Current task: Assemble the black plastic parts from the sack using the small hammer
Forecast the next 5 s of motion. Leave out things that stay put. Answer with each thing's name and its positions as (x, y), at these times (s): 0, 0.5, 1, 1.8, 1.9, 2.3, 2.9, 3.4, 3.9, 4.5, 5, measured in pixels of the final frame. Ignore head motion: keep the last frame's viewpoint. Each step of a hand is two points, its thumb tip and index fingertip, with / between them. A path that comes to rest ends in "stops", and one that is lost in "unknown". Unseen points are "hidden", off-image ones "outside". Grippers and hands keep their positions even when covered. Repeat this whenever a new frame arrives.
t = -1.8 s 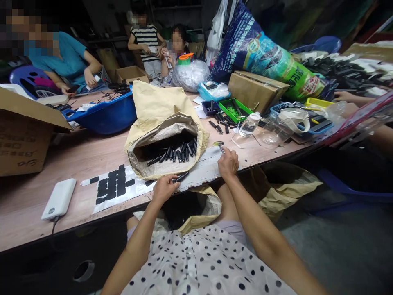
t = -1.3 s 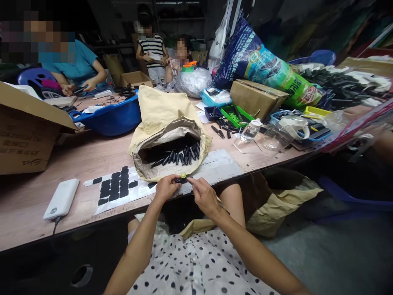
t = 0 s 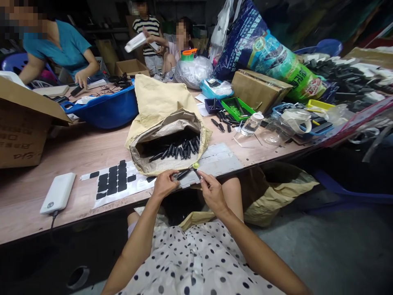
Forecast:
small hammer with yellow-faced head: (196, 169) (193, 170) (193, 169) (196, 166) (195, 167) (192, 168) (186, 173) (208, 154) (218, 147) stops
black plastic part: (182, 175) (180, 174) (181, 176) (174, 175) (175, 175) (181, 175) (181, 176) (181, 177) (181, 186) hidden hidden
left hand: (176, 182)/(179, 174) (175, 176)/(178, 173) (178, 180)/(181, 170) (176, 177)/(177, 173) (175, 178)/(177, 173) (180, 177)/(182, 174) (182, 178)/(182, 176) (181, 179)/(181, 176) (183, 186)/(183, 184) (178, 169)/(180, 165) (163, 159)/(161, 158)
right hand: (201, 179)/(194, 171) (199, 180)/(192, 172) (198, 179)/(191, 171) (201, 177)/(195, 168) (200, 177)/(194, 170) (198, 179)/(191, 170) (195, 181)/(186, 174) (214, 163)/(208, 154) (221, 154)/(218, 148) stops

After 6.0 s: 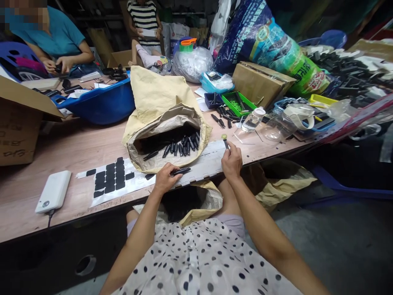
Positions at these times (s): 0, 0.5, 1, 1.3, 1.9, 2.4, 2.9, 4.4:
small hammer with yellow-faced head: (226, 142) (182, 170) (195, 161) (224, 142) (222, 142) (222, 142) (222, 142) (184, 166)
black plastic part: (181, 171) (178, 172) (181, 171) (181, 172) (188, 188) hidden hidden hidden
black plastic part: (151, 156) (151, 156) (151, 156) (151, 156) (151, 156) hidden hidden (176, 171)
left hand: (179, 174)/(179, 171) (179, 174)/(180, 171) (179, 175)/(179, 172) (181, 174)/(180, 172) (190, 189)/(189, 186) (156, 156)/(157, 153) (152, 159)/(155, 156) (179, 173)/(179, 170)
right hand: (225, 151)/(222, 143) (191, 178)/(182, 170) (203, 169)/(196, 161) (227, 150)/(223, 143) (224, 150)/(222, 144) (224, 150)/(222, 144) (223, 150)/(221, 144) (191, 176)/(183, 168)

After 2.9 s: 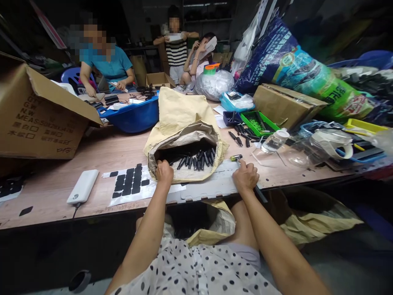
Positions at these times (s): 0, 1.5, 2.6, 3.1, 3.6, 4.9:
small hammer with yellow-faced head: (238, 160) (197, 180) (234, 161) (234, 160) (233, 160) (196, 181)
black plastic part: hidden hidden hidden hidden (179, 160) (189, 184)
left hand: (167, 167)/(169, 165) (190, 186)/(191, 183) (189, 185)/(189, 183) (195, 208)/(195, 202) (179, 162)/(179, 161) (191, 187)/(192, 184)
right hand: (239, 168)/(237, 161) (203, 190)/(195, 181) (237, 169)/(233, 162) (236, 169)/(233, 162) (234, 169)/(232, 162) (203, 192)/(196, 182)

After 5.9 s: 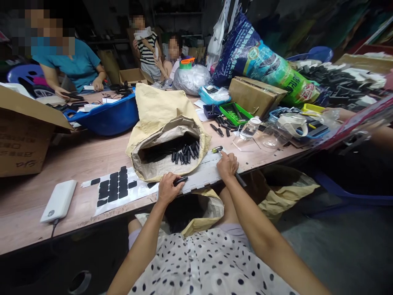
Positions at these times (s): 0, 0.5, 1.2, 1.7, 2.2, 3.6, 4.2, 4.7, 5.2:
small hammer with yellow-faced head: (219, 151) (219, 151) (218, 151) (224, 149) (185, 175) (216, 149) stops
black plastic part: hidden hidden (165, 157) (178, 180) (179, 179) (178, 180) hidden hidden hidden
black plastic part: hidden hidden hidden hidden hidden hidden hidden (158, 160) (181, 179)
left hand: (181, 181)/(181, 179) (185, 192)/(185, 184) (166, 163)/(166, 161) (180, 181)/(179, 178) (180, 182)/(181, 179) (178, 182)/(179, 179) (180, 179)/(181, 173) (160, 163)/(159, 161) (180, 182)/(180, 179)
right hand: (223, 158)/(219, 153) (221, 158)/(219, 153) (221, 159)/(219, 153) (226, 159)/(223, 151) (192, 182)/(184, 174) (218, 158)/(216, 152) (218, 158)/(216, 152) (216, 158)/(215, 152) (219, 156)/(217, 151)

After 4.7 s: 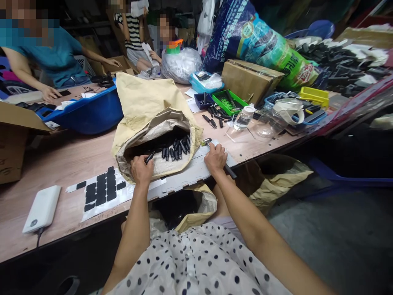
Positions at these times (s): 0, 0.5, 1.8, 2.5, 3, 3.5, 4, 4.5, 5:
small hammer with yellow-faced head: (209, 143) (210, 143) (190, 159) (210, 144) (209, 145) (209, 144) (193, 158) (176, 171) (201, 147)
black plastic part: (149, 157) (174, 176) (174, 174) (179, 199) hidden hidden hidden hidden hidden
black plastic part: hidden hidden hidden hidden (157, 153) (171, 169) (171, 176) stops
left hand: (151, 161)/(151, 159) (174, 179)/(174, 176) (172, 178)/(173, 175) (181, 197)/(180, 193) (155, 155)/(155, 154) (171, 171)/(170, 168) (172, 178)/(172, 174) stops
right hand: (210, 152)/(209, 145) (213, 150)/(211, 144) (197, 167)/(191, 158) (213, 152)/(211, 145) (211, 153)/(210, 146) (210, 151)/(210, 146) (198, 166)/(192, 158) (184, 177)/(176, 171) (204, 156)/(200, 148)

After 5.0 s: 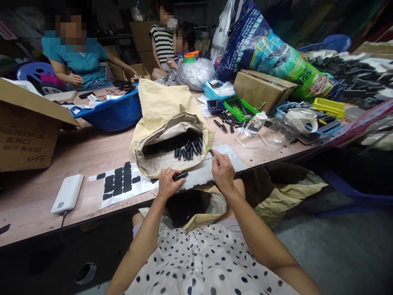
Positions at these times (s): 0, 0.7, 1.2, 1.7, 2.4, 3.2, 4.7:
small hammer with yellow-faced head: (211, 149) (219, 145) (219, 145) (219, 145) (184, 170) (215, 149) (218, 147)
black plastic part: hidden hidden (173, 152) (180, 174) (180, 175) (182, 176) hidden
left hand: (181, 178)/(181, 175) (189, 189)/(189, 184) (173, 155)/(172, 155) (178, 178)/(180, 175) (180, 177)/(181, 175) (182, 178)/(181, 175) (175, 157)/(174, 155)
right hand: (214, 158)/(210, 150) (222, 152)/(219, 147) (220, 153)/(219, 147) (221, 151)/(219, 146) (191, 178)/(182, 169) (218, 158)/(214, 149) (220, 154)/(218, 148)

